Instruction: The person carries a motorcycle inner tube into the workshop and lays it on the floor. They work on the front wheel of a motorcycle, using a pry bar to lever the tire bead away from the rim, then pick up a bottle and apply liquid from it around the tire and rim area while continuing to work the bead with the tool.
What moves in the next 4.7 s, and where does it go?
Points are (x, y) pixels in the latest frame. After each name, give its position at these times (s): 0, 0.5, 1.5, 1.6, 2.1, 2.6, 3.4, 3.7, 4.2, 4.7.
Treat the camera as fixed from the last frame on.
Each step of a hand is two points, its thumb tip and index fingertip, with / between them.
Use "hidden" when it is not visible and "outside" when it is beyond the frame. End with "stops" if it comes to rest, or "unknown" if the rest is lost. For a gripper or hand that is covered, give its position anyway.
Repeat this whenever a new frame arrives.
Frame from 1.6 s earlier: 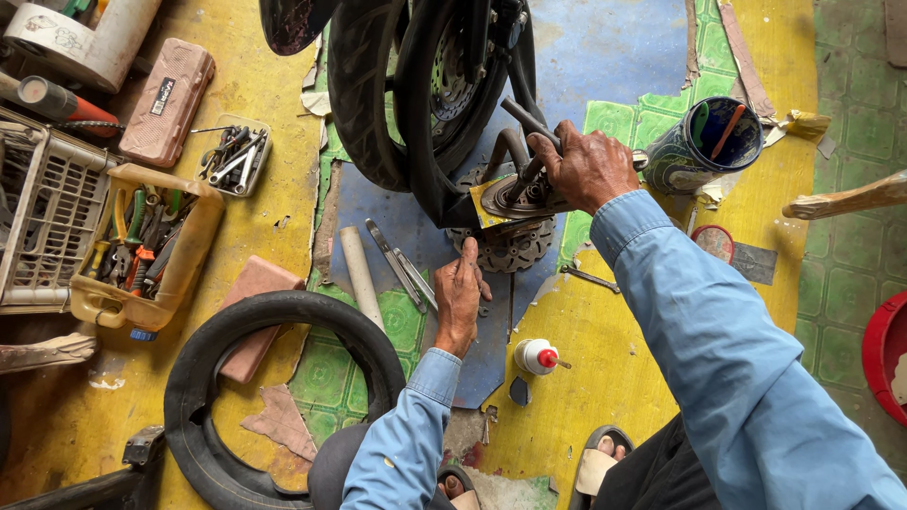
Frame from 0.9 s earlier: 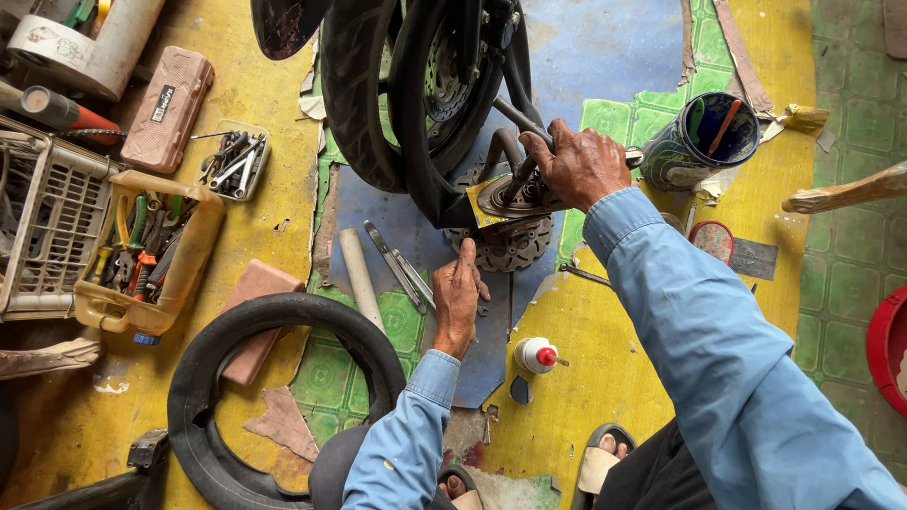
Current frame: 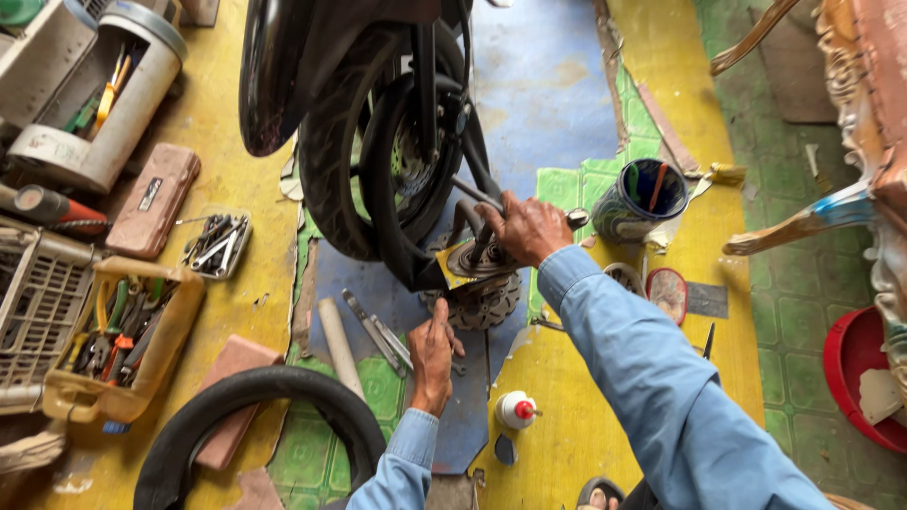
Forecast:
left hand: (440, 302)/(449, 342) (441, 297)/(450, 337) (457, 299)/(455, 299) (456, 297)/(458, 300) (407, 297)/(450, 289) (451, 307)/(449, 297) (412, 303)/(437, 316) stops

